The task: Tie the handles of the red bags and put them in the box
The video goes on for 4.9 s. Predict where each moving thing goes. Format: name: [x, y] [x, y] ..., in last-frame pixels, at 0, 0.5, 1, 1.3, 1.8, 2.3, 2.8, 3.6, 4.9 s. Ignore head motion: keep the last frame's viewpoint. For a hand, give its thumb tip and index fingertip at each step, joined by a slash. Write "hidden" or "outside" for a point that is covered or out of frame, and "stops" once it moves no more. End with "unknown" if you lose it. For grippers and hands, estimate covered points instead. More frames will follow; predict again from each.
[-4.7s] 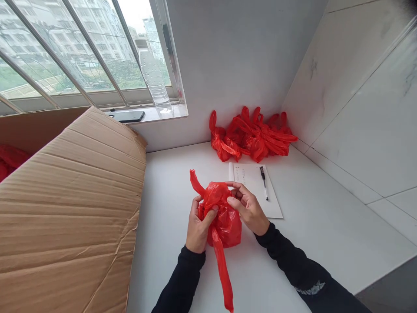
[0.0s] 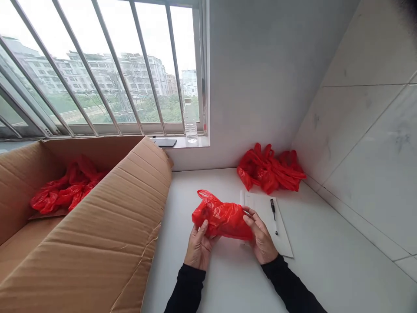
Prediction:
red plastic bag: [223, 218] [224, 220] [225, 218] [226, 218] [227, 220] [223, 222] [231, 214] [229, 224] [231, 234]
left hand: [209, 223]/[206, 213] [217, 226]/[213, 217] [214, 220]/[212, 216] [218, 223]/[214, 214] [219, 223]/[216, 217] [223, 229]/[216, 220] [224, 224]/[229, 230] [223, 227]/[226, 227] [225, 229]/[226, 222]
right hand: [246, 217]/[244, 209] [243, 220]/[241, 210] [243, 221]/[242, 208] [246, 218]/[242, 209] [248, 216]/[242, 208] [243, 222]/[240, 211] [243, 225]/[248, 209] [238, 228]/[237, 215] [238, 232]/[239, 214]

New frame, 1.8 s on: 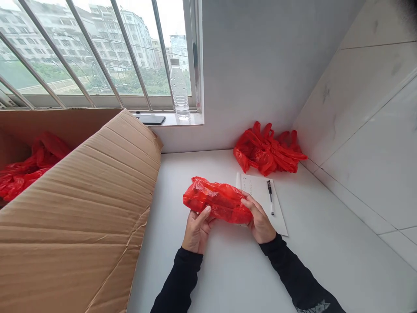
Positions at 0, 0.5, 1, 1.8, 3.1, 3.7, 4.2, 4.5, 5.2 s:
red plastic bag: [218, 202] [214, 203] [222, 196] [220, 206] [222, 215] [223, 218] [224, 216] stops
left hand: [209, 205]/[206, 198] [213, 211]/[206, 201] [215, 206]/[220, 210] [214, 209]/[216, 208] [216, 210]/[217, 204] [216, 210]/[218, 205] [220, 214]/[221, 205] stops
right hand: [241, 197]/[234, 189] [235, 203]/[232, 192] [235, 207]/[241, 190] [229, 209]/[229, 196] [230, 213]/[231, 195] [231, 214]/[231, 195] [232, 210]/[232, 193] [230, 210]/[232, 194] [237, 204]/[233, 192]

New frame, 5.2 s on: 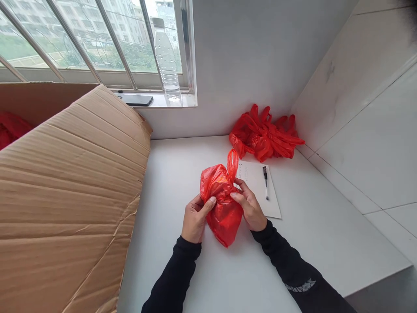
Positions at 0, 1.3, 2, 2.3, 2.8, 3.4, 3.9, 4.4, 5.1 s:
red plastic bag: [221, 202] [212, 197] [213, 201] [212, 199] [214, 199] [213, 195] [213, 200] [213, 196] [210, 193]
left hand: [215, 198]/[215, 192] [203, 195]/[204, 188] [205, 195]/[202, 193] [200, 193]/[203, 189] [203, 195]/[203, 182] [205, 199]/[201, 182] [208, 197]/[206, 192] [214, 211]/[211, 190] [214, 208]/[207, 182]
right hand: [232, 191]/[228, 179] [218, 210]/[213, 194] [224, 195]/[222, 197] [214, 213]/[207, 202] [224, 193]/[223, 184] [225, 190]/[222, 188] [223, 197]/[220, 195] [228, 189]/[222, 186] [223, 196]/[220, 186]

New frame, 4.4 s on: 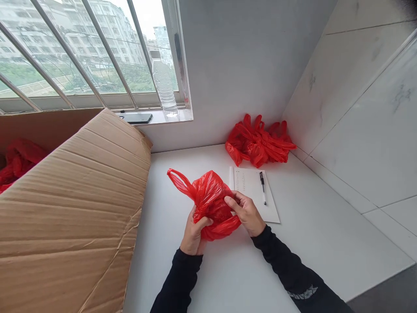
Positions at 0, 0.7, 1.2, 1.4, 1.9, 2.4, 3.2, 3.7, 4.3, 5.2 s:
red plastic bag: [213, 205] [210, 203] [205, 203] [205, 203] [203, 202] [203, 203] [216, 216] [214, 219] [211, 218] [220, 208]
left hand: [214, 220]/[211, 200] [214, 217]/[206, 192] [210, 215]/[200, 190] [213, 213]/[205, 190] [208, 212]/[198, 191] [207, 210]/[201, 191] [208, 205]/[207, 199] [199, 203]/[203, 200] [189, 199]/[200, 195] [202, 205]/[213, 193]
right hand: [226, 198]/[221, 195] [222, 205]/[219, 195] [219, 211]/[218, 193] [221, 209]/[219, 193] [219, 213]/[218, 195] [222, 203]/[217, 198] [224, 203]/[224, 201] [221, 207]/[222, 203] [218, 212]/[216, 202] [215, 219]/[217, 188]

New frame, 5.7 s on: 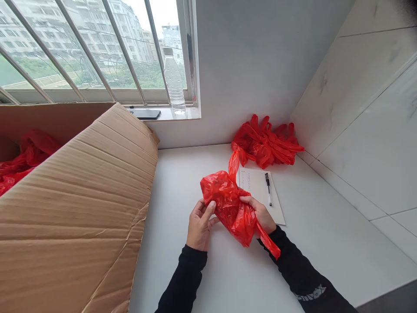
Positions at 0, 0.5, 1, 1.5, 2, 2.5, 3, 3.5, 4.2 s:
red plastic bag: [229, 206] [226, 207] [228, 209] [229, 211] [229, 213] [229, 212] [229, 206] [221, 206] [215, 199]
left hand: [214, 202]/[215, 198] [209, 200]/[207, 200] [214, 202]/[211, 199] [217, 204]/[215, 200] [219, 205]/[213, 198] [216, 203]/[211, 200] [226, 209]/[219, 195] [218, 206]/[209, 193] [218, 209]/[209, 193]
right hand: [239, 195]/[228, 193] [232, 201]/[228, 191] [234, 198]/[230, 192] [236, 196]/[230, 194] [232, 199]/[228, 193] [234, 198]/[229, 198] [239, 193]/[234, 191] [229, 206]/[226, 191] [252, 192]/[268, 171]

